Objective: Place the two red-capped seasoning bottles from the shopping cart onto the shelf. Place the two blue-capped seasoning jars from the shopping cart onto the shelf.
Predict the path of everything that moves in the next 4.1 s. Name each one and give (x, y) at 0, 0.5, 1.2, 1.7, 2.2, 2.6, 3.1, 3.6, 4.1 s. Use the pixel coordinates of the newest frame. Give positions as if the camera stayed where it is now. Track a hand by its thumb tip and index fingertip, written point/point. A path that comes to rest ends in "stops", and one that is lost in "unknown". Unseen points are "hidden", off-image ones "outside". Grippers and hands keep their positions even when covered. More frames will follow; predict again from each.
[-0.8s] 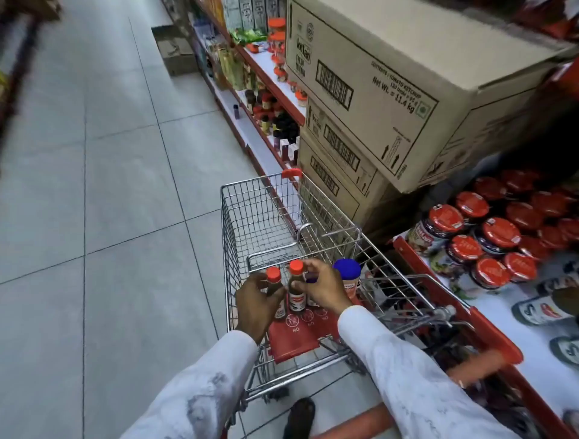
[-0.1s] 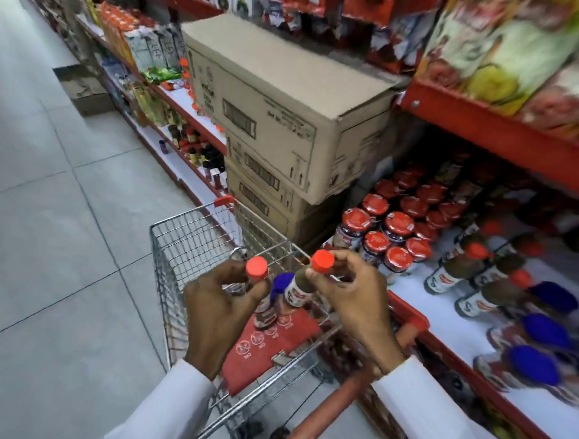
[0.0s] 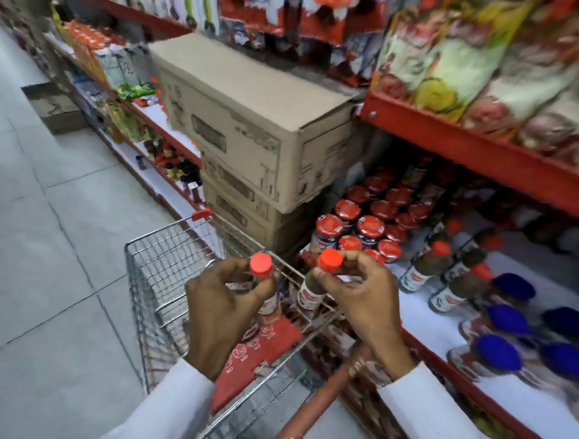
red-capped seasoning bottle: (265, 290) (422, 270) (420, 285) stops
red-capped seasoning bottle: (318, 281) (459, 299) (455, 309) stops
blue-capped seasoning jar: (241, 313) (241, 313) (241, 313) (241, 313) (249, 316) (247, 318) (247, 322) (295, 283) (530, 361)
blue-capped seasoning jar: (267, 298) (267, 298) (267, 298) (267, 298) (267, 298) (267, 298) (269, 303) (354, 286) outside
left hand: (272, 280)/(261, 274) (439, 264)/(436, 260) (435, 281)/(433, 276) (422, 284)/(423, 262) (277, 317)/(271, 300) (255, 325)/(236, 319) (255, 325)/(236, 320) (317, 308)/(293, 270) (569, 415)/(576, 364)
right hand: (317, 272)/(329, 262) (472, 287)/(486, 282) (464, 294)/(475, 296) (468, 305)/(498, 284) (326, 315)/(323, 280) (278, 317)/(281, 290) (269, 317)/(271, 293) (353, 308)/(362, 272) outside

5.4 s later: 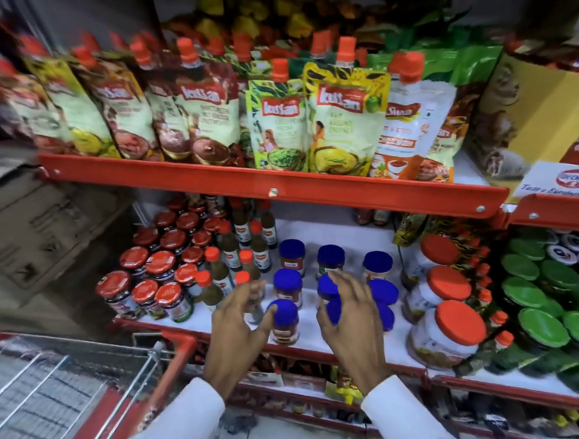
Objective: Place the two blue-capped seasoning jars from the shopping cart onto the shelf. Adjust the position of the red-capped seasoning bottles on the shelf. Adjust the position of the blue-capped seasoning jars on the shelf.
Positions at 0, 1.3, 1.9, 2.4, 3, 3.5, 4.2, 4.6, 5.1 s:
red-capped seasoning bottle: (248, 295) (244, 299) (243, 303) stops
blue-capped seasoning jar: (384, 321) (384, 321) (384, 321) (384, 321) (362, 329) (369, 327) (383, 321) stops
left hand: (273, 308)/(268, 287) (202, 288)/(203, 271) (203, 286)/(202, 270) (204, 290)/(201, 272) (292, 310)/(299, 304) (336, 328)/(332, 306) (309, 325)/(326, 304) (308, 325)/(327, 303) (353, 316)/(356, 292)
right hand: (323, 305)/(331, 272) (231, 293)/(230, 275) (227, 295)/(228, 275) (225, 300)/(227, 274) (356, 315)/(347, 294) (361, 316)/(346, 308) (339, 329)/(341, 315) (339, 330)/(340, 315) (383, 332)/(390, 311)

